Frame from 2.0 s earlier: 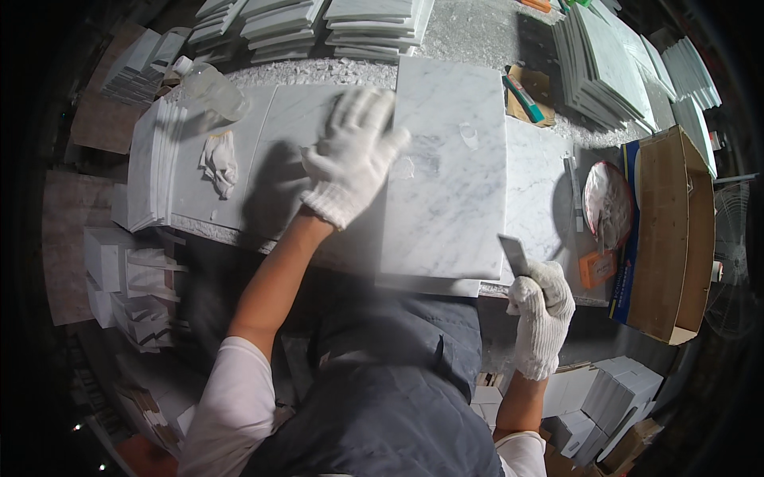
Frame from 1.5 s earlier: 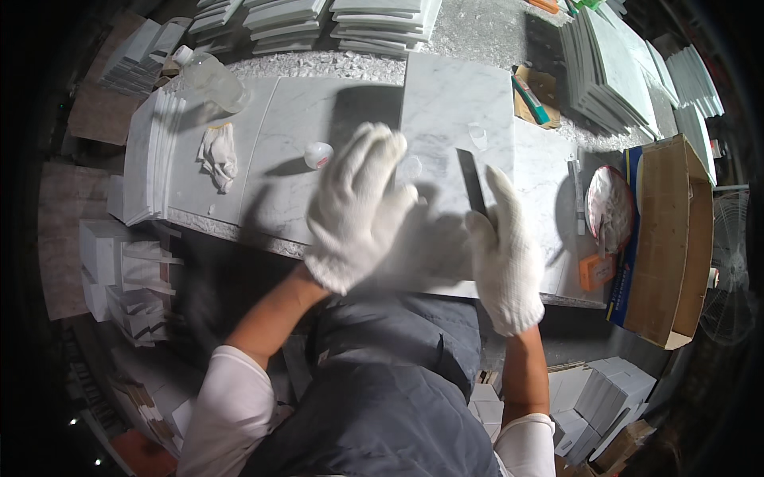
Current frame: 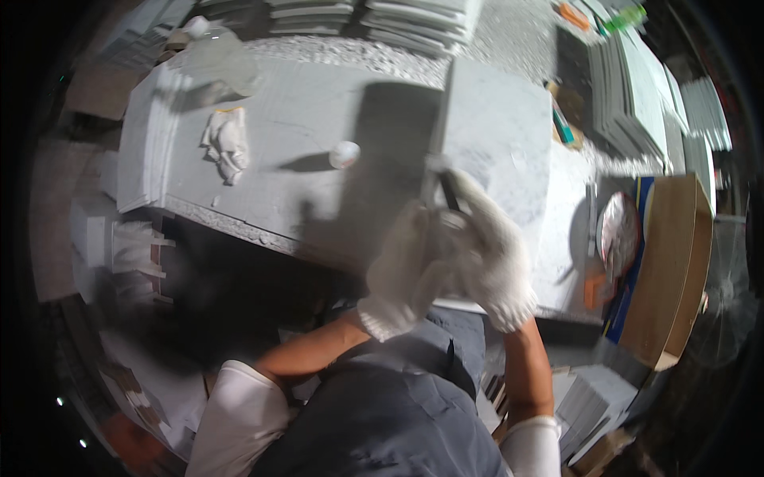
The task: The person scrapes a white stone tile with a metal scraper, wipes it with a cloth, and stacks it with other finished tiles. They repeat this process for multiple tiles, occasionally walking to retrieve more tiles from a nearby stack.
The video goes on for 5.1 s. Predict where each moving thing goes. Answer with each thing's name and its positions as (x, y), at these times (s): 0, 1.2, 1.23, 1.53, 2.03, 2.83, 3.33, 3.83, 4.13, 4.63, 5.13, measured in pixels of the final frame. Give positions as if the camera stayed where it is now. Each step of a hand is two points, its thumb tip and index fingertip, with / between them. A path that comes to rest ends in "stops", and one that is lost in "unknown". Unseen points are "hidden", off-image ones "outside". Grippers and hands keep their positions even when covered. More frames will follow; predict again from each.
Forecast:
metal scraper blade: (448, 191) (521, 157) (521, 157) (561, 195) (537, 191) (511, 143) (511, 143) (523, 141) (517, 133) (592, 165) (566, 271)
left hand: (444, 265)/(418, 208) (465, 282)/(465, 257) (465, 281)/(466, 256) (506, 213)/(509, 147) (503, 210)/(500, 148) (454, 255)/(472, 198) (471, 255)/(477, 205) (467, 260)/(476, 212) (469, 258)/(478, 212) (493, 263)/(498, 204) (500, 175)/(494, 118)
right hand: (463, 230)/(463, 173) (511, 184)/(525, 155) (510, 182)/(525, 153) (548, 218)/(567, 195) (525, 220)/(548, 182) (507, 173)/(518, 145) (504, 174)/(508, 141) (528, 175)/(531, 139) (531, 169)/(527, 142) (591, 201)/(592, 174) (557, 299)/(567, 278)

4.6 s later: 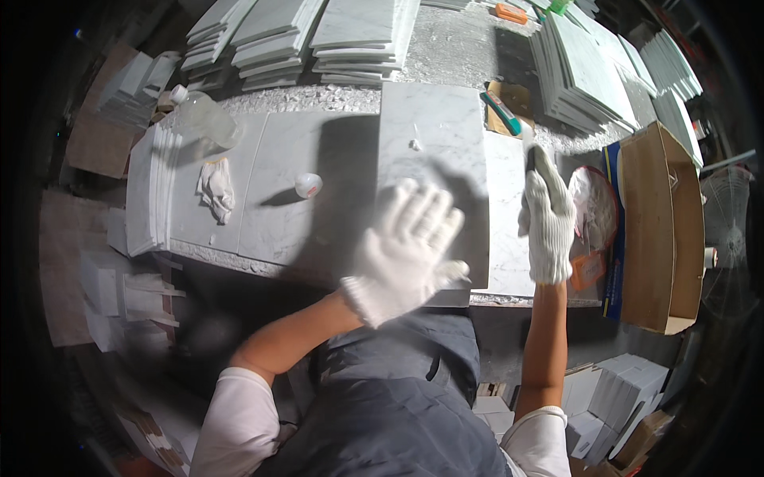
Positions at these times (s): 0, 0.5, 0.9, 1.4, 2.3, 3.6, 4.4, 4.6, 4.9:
metal scraper blade: (529, 143) (541, 256) (572, 265) (520, 257) (519, 272) stops
metal scraper blade: hidden hidden hidden hidden (536, 268) (520, 273) (520, 278) (532, 274) (533, 270)
left hand: (451, 256)/(445, 202) (446, 177)/(432, 127) (523, 342)/(525, 305) (521, 282)/(519, 290) (511, 288)/(511, 293) stops
right hand: (534, 176)/(534, 152) (536, 285)/(546, 264) (556, 289)/(569, 270) (547, 298)/(544, 286) (538, 278)/(547, 262) (524, 288)/(527, 269) (523, 295)/(524, 274) (533, 292)/(535, 272) (532, 288)/(537, 268)

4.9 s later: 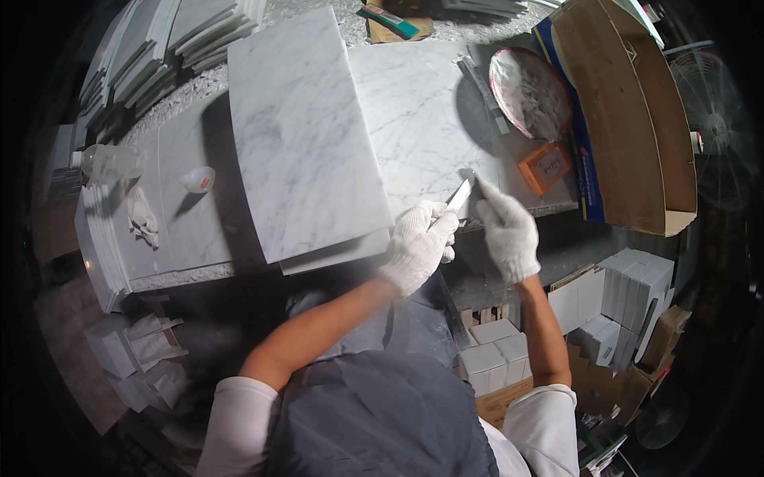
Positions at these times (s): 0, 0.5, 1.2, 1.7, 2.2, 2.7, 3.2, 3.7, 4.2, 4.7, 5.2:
metal scraper blade: (458, 196) (459, 194) (487, 207) (483, 207) (484, 206) (482, 211) (482, 166) (479, 120) (474, 79) stops
metal scraper blade: (476, 185) (477, 191) (528, 195) (473, 224) (476, 223) (495, 215) (523, 211) (534, 226) (525, 225) (496, 194) (482, 186)
left hand: (453, 212)/(452, 219) (453, 211)/(452, 218) (467, 226)/(467, 213) (459, 222)/(463, 217) (458, 222)/(447, 228) (471, 223)/(472, 215) (488, 237)/(486, 239) (499, 91)/(492, 84) outside (403, 325)/(406, 283) (389, 360)/(423, 299)
right hand: (480, 206)/(481, 181) (481, 212)/(486, 185) (525, 208)/(532, 187) (480, 241)/(479, 216) (481, 243)/(482, 223) (497, 230)/(504, 207) (524, 236)/(539, 213) (533, 249)/(546, 228) (521, 251)/(538, 231) (500, 219)/(518, 192) (475, 215)/(500, 190)

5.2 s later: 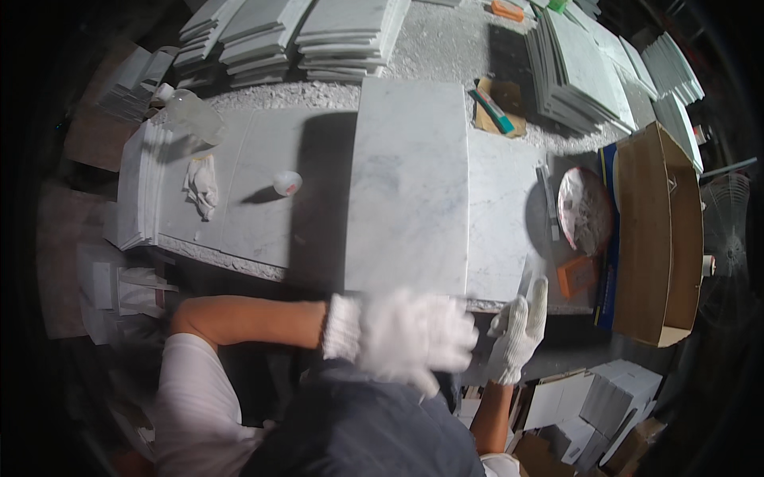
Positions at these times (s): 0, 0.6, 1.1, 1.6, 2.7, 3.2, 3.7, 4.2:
metal scraper blade: (525, 278) (500, 232) (502, 235) (504, 233) (499, 233) (507, 232) stops
left hand: (426, 398)/(466, 356) (454, 200)/(450, 156) (347, 298)/(336, 264) (419, 219)/(406, 175) (321, 266)/(318, 250) (253, 242)/(227, 229) (219, 212)/(208, 213) (209, 205)/(212, 199)
right hand: (514, 300)/(537, 284) (492, 255)/(518, 233) (483, 260)/(515, 239) (493, 256)/(517, 238) (491, 256)/(513, 238) (496, 255)/(517, 236) (501, 253)/(523, 235) (497, 258)/(517, 238)

